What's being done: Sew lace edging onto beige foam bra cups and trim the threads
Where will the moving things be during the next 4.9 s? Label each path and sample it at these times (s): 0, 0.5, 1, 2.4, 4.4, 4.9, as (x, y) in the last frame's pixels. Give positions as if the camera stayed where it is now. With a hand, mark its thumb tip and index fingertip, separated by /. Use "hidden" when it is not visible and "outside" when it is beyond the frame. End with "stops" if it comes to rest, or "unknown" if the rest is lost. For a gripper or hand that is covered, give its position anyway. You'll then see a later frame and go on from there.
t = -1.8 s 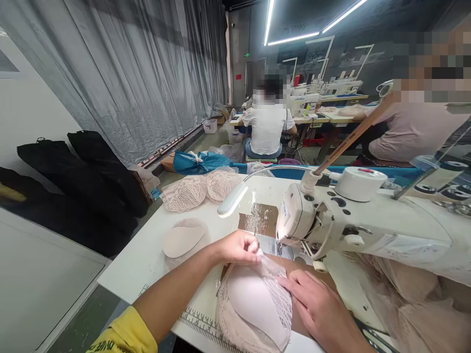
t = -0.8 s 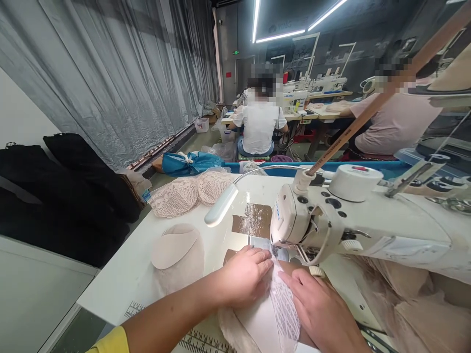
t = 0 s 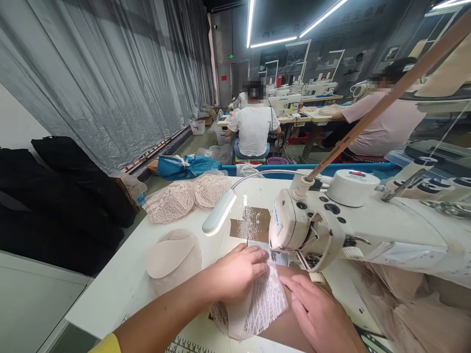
beige foam bra cup with lace: (252, 297) (245, 294) (247, 292) (245, 290) (242, 241) (245, 248)
left hand: (255, 280)/(270, 272) (260, 296)/(260, 299) (266, 312)/(276, 306) (264, 309)/(275, 288) (257, 263)/(270, 257) (255, 260)/(258, 250)
right hand: (300, 292)/(279, 279) (301, 291)/(288, 293) (309, 345)/(281, 333) (309, 321)/(283, 308) unknown

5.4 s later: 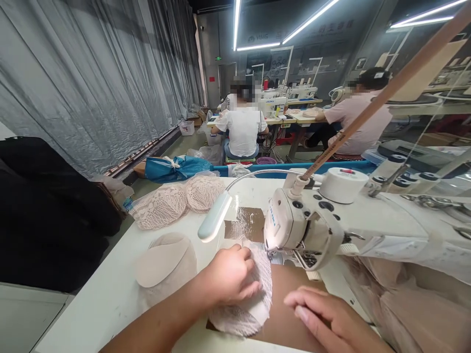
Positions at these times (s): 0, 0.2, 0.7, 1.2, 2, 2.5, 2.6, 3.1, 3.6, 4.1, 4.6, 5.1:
beige foam bra cup with lace: (243, 292) (246, 301) (247, 303) (245, 302) (243, 287) (245, 272) (244, 272) (244, 258) (242, 253) stops
left hand: (260, 285)/(249, 272) (264, 289)/(252, 279) (272, 294)/(272, 268) (271, 295)/(272, 266) (266, 290)/(272, 271) (261, 283)/(271, 268) (262, 283)/(271, 268) (262, 272)/(268, 263) (268, 290)/(270, 271) (263, 282)/(272, 271) (264, 283)/(272, 272) (267, 284)/(264, 282)
right hand: (298, 302)/(285, 300) (293, 290)/(278, 283) (291, 290)/(271, 276) (292, 290)/(272, 276) (285, 290)/(269, 275) (289, 284)/(270, 268) (289, 284)/(270, 268) (287, 283)/(270, 267) (287, 278)/(273, 264) (291, 282)/(270, 267) (290, 280)/(270, 264) (289, 282)/(272, 269)

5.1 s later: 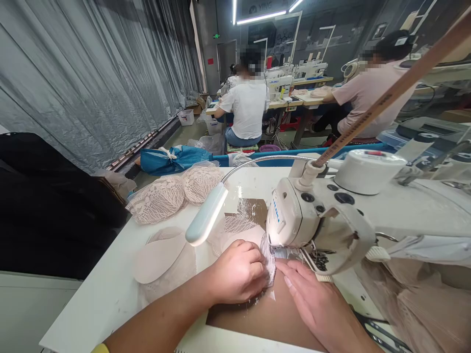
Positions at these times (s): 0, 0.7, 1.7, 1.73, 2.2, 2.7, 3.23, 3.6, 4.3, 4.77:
beige foam bra cup with lace: (243, 245) (243, 241) (242, 230) (242, 230) (227, 222) stops
beige foam bra cup with lace: (164, 263) (164, 263) (164, 263) (164, 263) (164, 263) (153, 275) (259, 333) (259, 305) (266, 311) (259, 300)
left hand: (270, 281)/(266, 278) (270, 287)/(271, 276) (254, 255)/(266, 249) (253, 254)/(265, 248) (244, 239)/(251, 231) (155, 250)/(155, 247) (254, 311)/(272, 275) (248, 259)/(256, 254) (271, 284)/(273, 276) (265, 277)/(274, 256)
right hand: (293, 278)/(275, 264) (294, 274)/(275, 258) (294, 278)/(274, 261) (293, 278)/(274, 261) (288, 277)/(274, 261) (287, 279)/(274, 266) (294, 308)/(281, 304) (286, 301)/(286, 315) (292, 283)/(275, 267) (289, 276)/(275, 261)

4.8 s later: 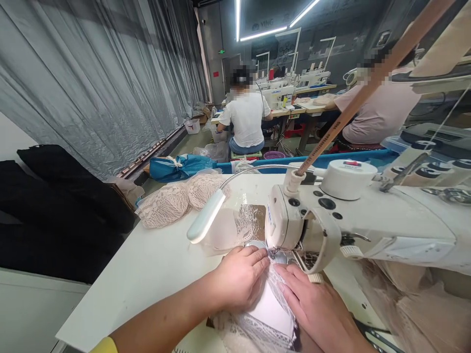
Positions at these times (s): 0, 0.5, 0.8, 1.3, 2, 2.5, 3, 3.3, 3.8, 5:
beige foam bra cup with lace: (258, 304) (245, 290) (242, 292) (239, 285) (240, 284) (244, 278) (248, 271) (246, 267) (247, 260) (247, 253)
left hand: (264, 281)/(273, 261) (256, 273)/(268, 261) (268, 287)/(271, 272) (262, 277)/(267, 266) (265, 284)/(277, 269) (264, 279)/(275, 265) (264, 270)/(271, 263) (260, 266)/(268, 258) (269, 296)/(272, 269) (269, 282)/(268, 261)

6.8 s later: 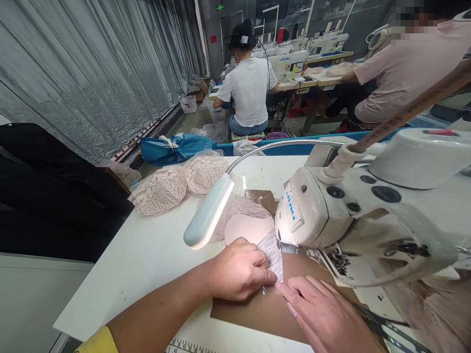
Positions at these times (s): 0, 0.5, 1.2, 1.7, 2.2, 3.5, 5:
beige foam bra cup with lace: (252, 240) (251, 241) (252, 236) (251, 231) (247, 225) (262, 272) (255, 267)
left hand: (266, 282)/(275, 280) (266, 284)/(278, 279) (267, 272)/(281, 258) (268, 269)/(281, 255) (264, 258)/(278, 248) (277, 278)/(282, 259) (272, 281)/(281, 269)
right hand: (300, 301)/(279, 291) (303, 299)/(280, 290) (313, 295)/(282, 279) (306, 278)/(281, 263) (310, 272)/(284, 255) (303, 279)/(281, 266) (301, 290)/(287, 295)

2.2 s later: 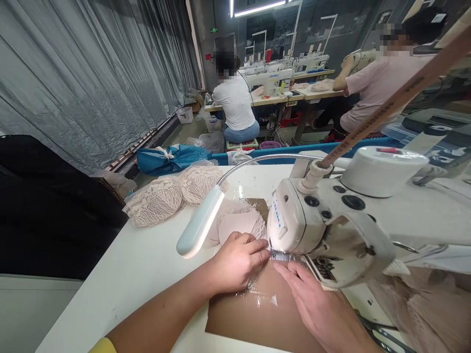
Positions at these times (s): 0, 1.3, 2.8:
beige foam bra cup with lace: (241, 233) (256, 280) (250, 276)
left hand: (258, 266)/(271, 255) (271, 286)/(275, 266) (266, 289)/(274, 277)
right hand: (302, 278)/(277, 262) (295, 286)/(275, 274) (294, 297)/(281, 304)

